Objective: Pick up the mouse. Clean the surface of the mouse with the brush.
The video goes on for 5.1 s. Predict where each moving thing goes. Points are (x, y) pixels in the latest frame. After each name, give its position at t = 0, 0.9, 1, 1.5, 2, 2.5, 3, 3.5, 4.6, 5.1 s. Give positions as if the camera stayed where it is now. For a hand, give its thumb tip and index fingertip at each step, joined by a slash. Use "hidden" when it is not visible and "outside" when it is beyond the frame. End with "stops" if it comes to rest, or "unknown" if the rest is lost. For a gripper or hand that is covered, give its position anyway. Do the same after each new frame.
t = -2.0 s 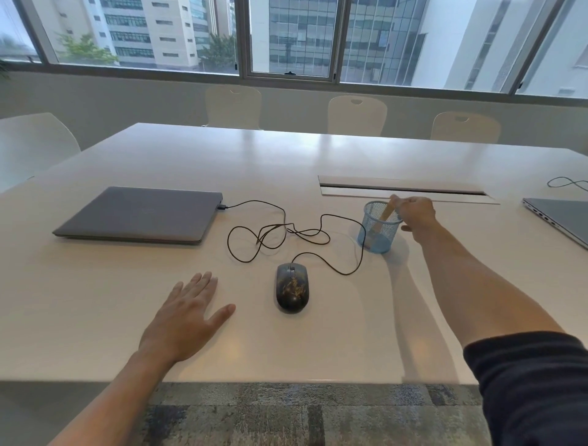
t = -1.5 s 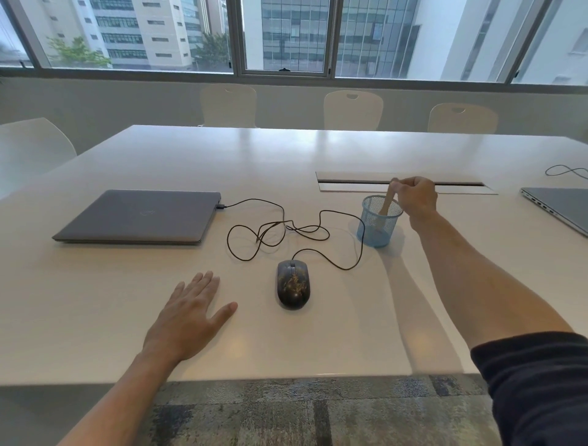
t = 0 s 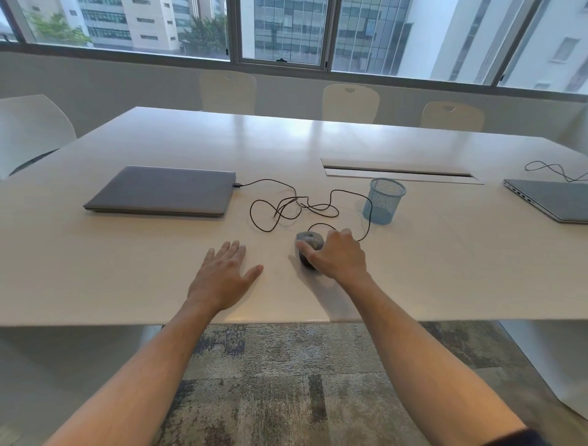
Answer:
wooden-handled brush with pink bristles: hidden hidden hidden hidden hidden (354, 302) (357, 308) (362, 332) (350, 353) (371, 358)
black wired mouse: (310, 246) (309, 252) (307, 252) (307, 259) (308, 279) (296, 315) (289, 378) (296, 419) (298, 422) (301, 421)
left hand: (259, 263)/(241, 241) (304, 291)/(277, 239) (313, 298)/(280, 232) (315, 298)/(286, 233) (332, 317)/(289, 246) (316, 367)/(282, 277) outside/(279, 330) outside/(280, 363) outside/(277, 365) outside/(281, 365)
right hand: (299, 241)/(327, 244) (298, 257)/(327, 255) (295, 257)/(327, 255) (296, 270)/(329, 260) (328, 262)/(337, 261) (359, 268)/(349, 242) (371, 284)/(383, 263) (376, 310)/(391, 293) (362, 331)/(377, 315) (380, 335)/(396, 319)

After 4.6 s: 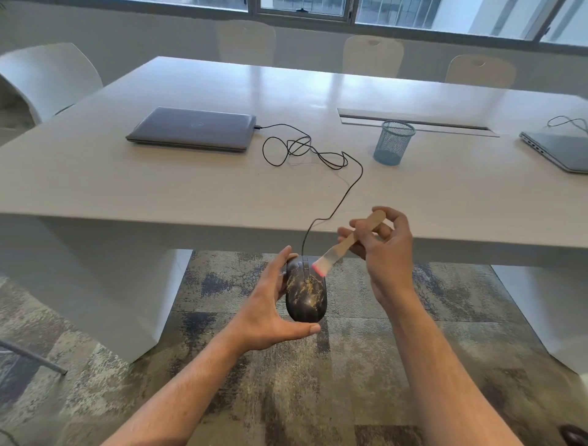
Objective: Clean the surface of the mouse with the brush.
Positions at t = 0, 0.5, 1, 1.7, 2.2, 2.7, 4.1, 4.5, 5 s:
wooden-handled brush with pink bristles: (349, 242) (366, 244) (352, 247) (346, 237) (358, 227) (341, 237) (351, 219) (339, 225) (354, 221)
black wired mouse: (306, 290) (308, 290) (312, 293) (314, 298) (314, 300) (314, 299) (315, 294) stops
left hand: (318, 330)/(292, 249) (322, 330)/(294, 250) (324, 333)/(295, 251) (325, 339)/(297, 255) (320, 340)/(303, 264) (323, 340)/(303, 262) (325, 334)/(305, 253) stops
right hand: (361, 224)/(373, 210) (374, 225)/(389, 212) (363, 223)/(377, 208) (357, 214)/(372, 200) (366, 209)/(381, 195) (349, 213)/(362, 196) (353, 201)/(366, 185) (345, 205)/(357, 187) (359, 201)/(375, 186)

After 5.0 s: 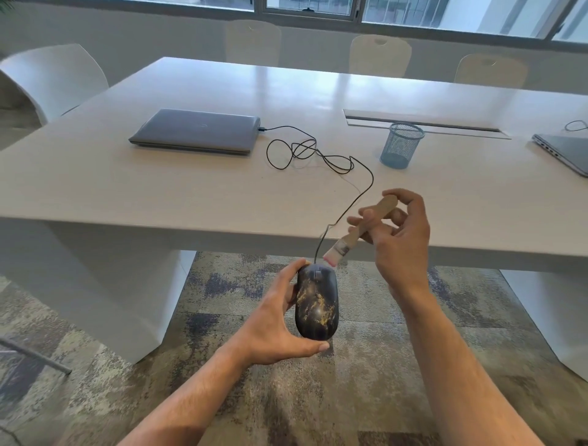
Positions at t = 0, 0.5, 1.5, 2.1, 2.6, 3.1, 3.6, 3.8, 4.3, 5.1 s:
wooden-handled brush with pink bristles: (360, 230) (356, 241) (376, 280) (385, 262) (368, 262) (387, 252) (371, 278) (389, 284) (388, 315) (400, 286)
black wired mouse: (317, 302) (315, 298) (311, 289) (311, 285) (316, 286) (317, 292) (314, 292) stops
left hand: (325, 345)/(307, 262) (324, 341)/(305, 259) (323, 330)/(302, 251) (323, 328)/(303, 249) (327, 329)/(308, 249) (328, 333)/(307, 252) stops
right hand: (366, 209)/(383, 194) (367, 217)/(384, 202) (382, 268)/(382, 258) (397, 250)/(395, 244) (383, 248)/(385, 240) (397, 242)/(399, 234) (385, 274)/(384, 256) (408, 280)/(405, 267) (402, 314)/(397, 301) (416, 285)/(414, 273)

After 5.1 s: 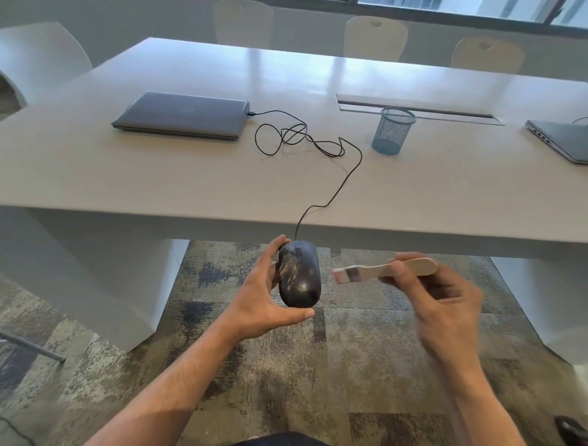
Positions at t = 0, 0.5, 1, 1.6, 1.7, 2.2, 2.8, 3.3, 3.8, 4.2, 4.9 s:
wooden-handled brush with pink bristles: (383, 270) (383, 266) (348, 280) (367, 250) (348, 262) (353, 231) (353, 226) (363, 244) (363, 231) (355, 258) (312, 231)
black wired mouse: (300, 274) (301, 277) (303, 277) (307, 280) (307, 280) (306, 282) (305, 283) (291, 274) (292, 277) (290, 280) (306, 294)
left hand: (313, 317)/(290, 239) (314, 320)/(290, 240) (316, 320)/(296, 242) (317, 321)/(296, 244) (317, 322)/(296, 244) (313, 325)/(295, 246) (313, 327)/(294, 246) (301, 318)/(282, 243) (302, 323)/(281, 244) (300, 325)/(279, 246) (309, 333)/(298, 256)
right hand: (399, 269)/(397, 258) (408, 260)/(401, 255) (369, 263)/(365, 261) (377, 240)/(374, 239) (357, 245)/(356, 243) (364, 218)/(362, 216) (361, 210)/(360, 208) (384, 232)/(379, 228) (378, 229)/(374, 224) (366, 244)/(365, 242) (309, 221)/(311, 224)

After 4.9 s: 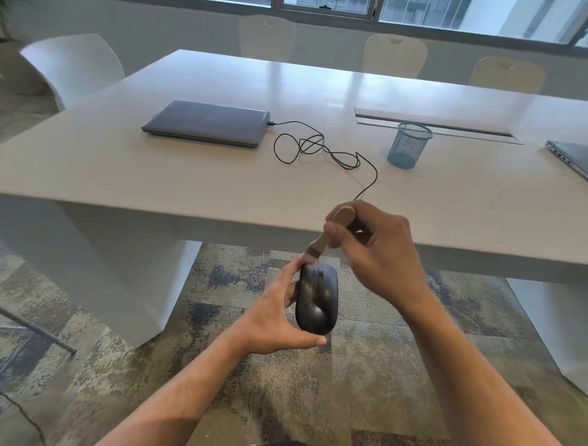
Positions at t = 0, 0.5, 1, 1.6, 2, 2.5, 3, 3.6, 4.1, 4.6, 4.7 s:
wooden-handled brush with pink bristles: (327, 236) (338, 235) (340, 237) (337, 232) (349, 233) (345, 228) (336, 241) (341, 260) (354, 258) (362, 245) (345, 259)
black wired mouse: (317, 299) (317, 302) (318, 302) (322, 302) (320, 300) (317, 293) (318, 286) (317, 284) (319, 282) (316, 265) (316, 264)
left hand: (318, 337)/(311, 261) (321, 344)/(306, 260) (323, 348)/(307, 257) (325, 347)/(310, 256) (324, 344)/(305, 253) (319, 337)/(301, 249) (319, 330)/(301, 245) (323, 326)/(305, 243) (326, 322)/(308, 240) (324, 308)/(305, 229) (325, 308)/(306, 227)
right hand: (325, 226)/(327, 229) (334, 227)/(337, 230) (343, 219)/(345, 224) (340, 219)/(340, 221) (346, 224)/(350, 223) (343, 221)/(346, 220) (332, 240)/(334, 237) (340, 251)/(341, 246) (355, 248)/(352, 245) (366, 244)/(362, 239) (352, 262)/(348, 258)

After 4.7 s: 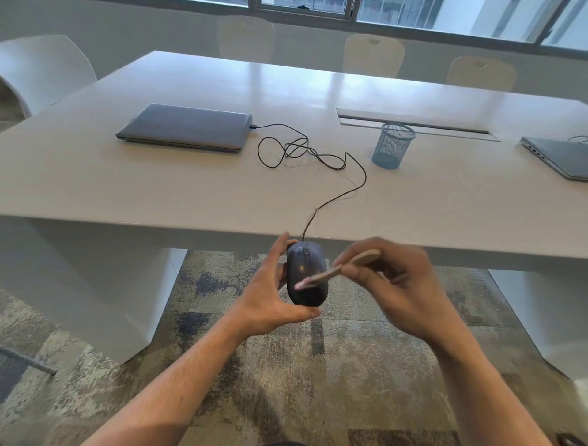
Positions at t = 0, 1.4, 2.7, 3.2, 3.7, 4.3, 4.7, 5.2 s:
wooden-handled brush with pink bristles: (337, 270) (367, 242) (346, 237) (358, 243) (355, 263) (353, 251) (337, 250) (330, 253)
black wired mouse: (307, 273) (307, 287) (314, 308) (312, 306) (308, 301) (310, 300) (313, 300) (315, 302)
left hand: (317, 318)/(294, 235) (312, 333)/(294, 246) (315, 353)/(299, 262) (313, 353)/(300, 263) (313, 347)/(294, 259) (315, 349)/(298, 260) (324, 346)/(305, 254) (328, 347)/(309, 255)
right hand: (344, 274)/(339, 269) (375, 227)/(375, 229) (355, 220)/(356, 225) (364, 225)/(364, 230) (359, 244)/(359, 246) (358, 234)/(357, 236) (338, 240)/(339, 241) (329, 229)/(334, 242)

